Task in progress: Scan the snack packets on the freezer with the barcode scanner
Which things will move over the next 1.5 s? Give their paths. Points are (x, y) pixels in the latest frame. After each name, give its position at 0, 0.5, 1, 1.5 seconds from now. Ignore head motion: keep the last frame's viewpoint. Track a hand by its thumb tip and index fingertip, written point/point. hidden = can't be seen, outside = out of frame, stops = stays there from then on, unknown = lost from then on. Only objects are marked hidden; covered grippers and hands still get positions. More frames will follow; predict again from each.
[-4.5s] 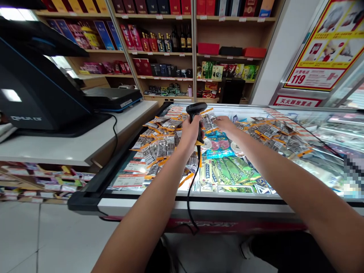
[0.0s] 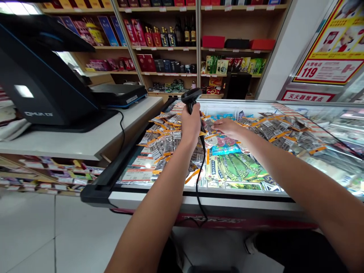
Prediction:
black handheld barcode scanner: (192, 102) (227, 115) (212, 106) (186, 102)
clear snack packet with orange edges: (209, 125) (242, 112) (250, 125) hidden
left hand: (199, 103)/(198, 108) (230, 121)/(225, 125) (216, 109)/(213, 114) (195, 102)/(194, 107)
right hand: (211, 127)/(214, 127) (245, 118)/(248, 117) (252, 120)/(255, 118) (199, 138)/(204, 134)

